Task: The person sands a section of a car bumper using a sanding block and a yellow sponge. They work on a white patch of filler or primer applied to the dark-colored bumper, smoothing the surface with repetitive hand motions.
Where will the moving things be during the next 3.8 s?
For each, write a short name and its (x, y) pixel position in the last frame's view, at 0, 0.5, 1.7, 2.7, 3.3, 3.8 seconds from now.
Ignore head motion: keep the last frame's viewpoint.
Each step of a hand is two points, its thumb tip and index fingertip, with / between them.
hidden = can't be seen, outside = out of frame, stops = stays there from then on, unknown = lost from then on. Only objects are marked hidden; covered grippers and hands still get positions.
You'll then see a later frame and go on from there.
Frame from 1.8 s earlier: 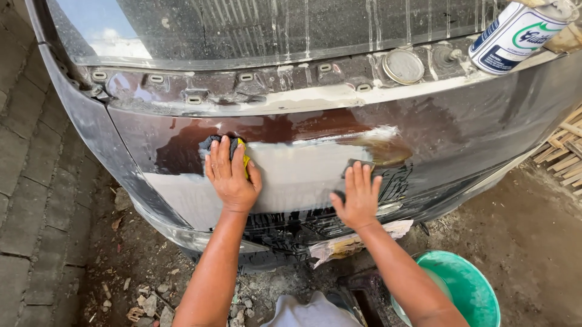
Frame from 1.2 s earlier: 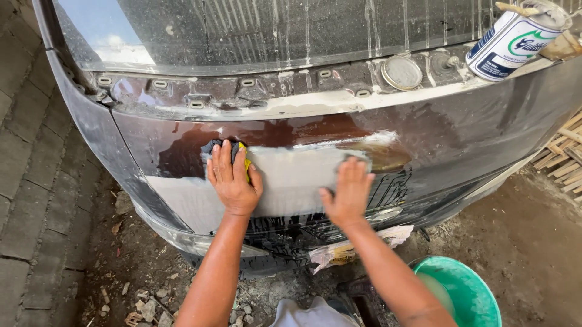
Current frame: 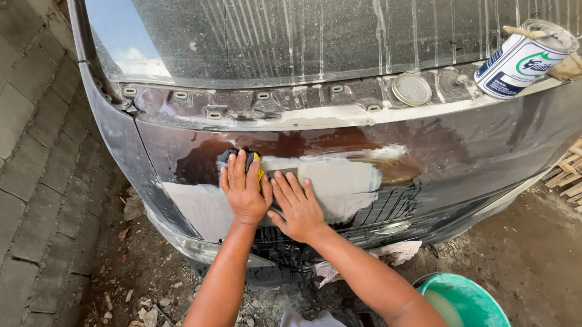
yellow and dark gray sponge: (240, 164) (240, 163) (232, 164) (358, 164) (202, 165) (231, 163)
gray sanding block: (286, 181) (289, 187) (358, 168) (391, 170) (281, 165) (279, 188)
left hand: (262, 175)/(254, 159) (261, 175)/(254, 158) (254, 176)/(246, 157) (362, 190)/(376, 171) (227, 172)/(215, 153) (252, 171)/(243, 153)
right hand: (275, 210)/(284, 176) (278, 214)/(285, 181) (332, 184)/(352, 159) (371, 188)/(384, 168) (270, 196)/(275, 162) (271, 219)/(272, 189)

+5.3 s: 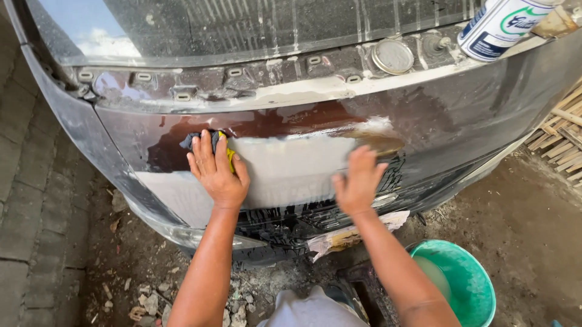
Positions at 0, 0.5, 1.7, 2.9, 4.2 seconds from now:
gray sanding block: (364, 158) (348, 156) (371, 132) (290, 142) (269, 158)
right hand: (335, 170)/(352, 151) (320, 172)/(332, 158) (341, 148)/(361, 124) (269, 169)/(277, 138) (260, 185)/(259, 154)

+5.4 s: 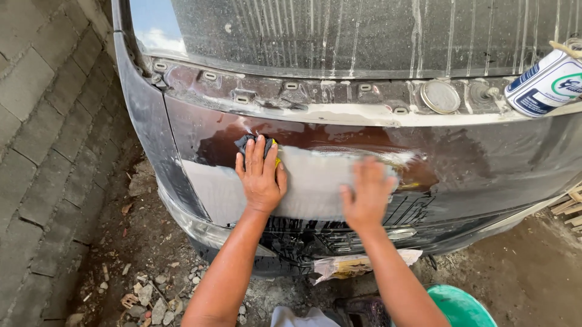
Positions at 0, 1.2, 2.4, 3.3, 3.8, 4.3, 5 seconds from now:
yellow and dark gray sponge: (258, 150) (257, 152) (261, 155) (275, 155) stops
gray sanding block: (371, 169) (387, 174) (371, 186) (333, 184) (354, 179) (385, 165) (385, 165)
left hand: (279, 164)/(273, 145) (277, 165)/(272, 146) (282, 165)/(275, 146) (295, 168)/(291, 149) stops
right hand: (342, 186)/(358, 161) (358, 191)/(377, 170) (342, 201)/(355, 184) (323, 203)/(333, 180) (335, 204)/(337, 179) (360, 185)/(377, 161) (348, 191)/(359, 166)

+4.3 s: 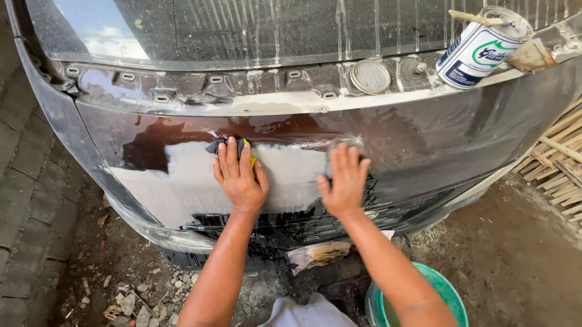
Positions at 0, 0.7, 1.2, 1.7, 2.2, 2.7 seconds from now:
gray sanding block: (345, 153) (347, 153) (310, 185) (348, 169) (350, 158) (301, 175)
right hand: (323, 174)/(337, 150) (313, 182)/(322, 156) (300, 203)/(307, 175) (320, 193)/(327, 167) (326, 180)/(342, 157) (282, 199)/(289, 172)

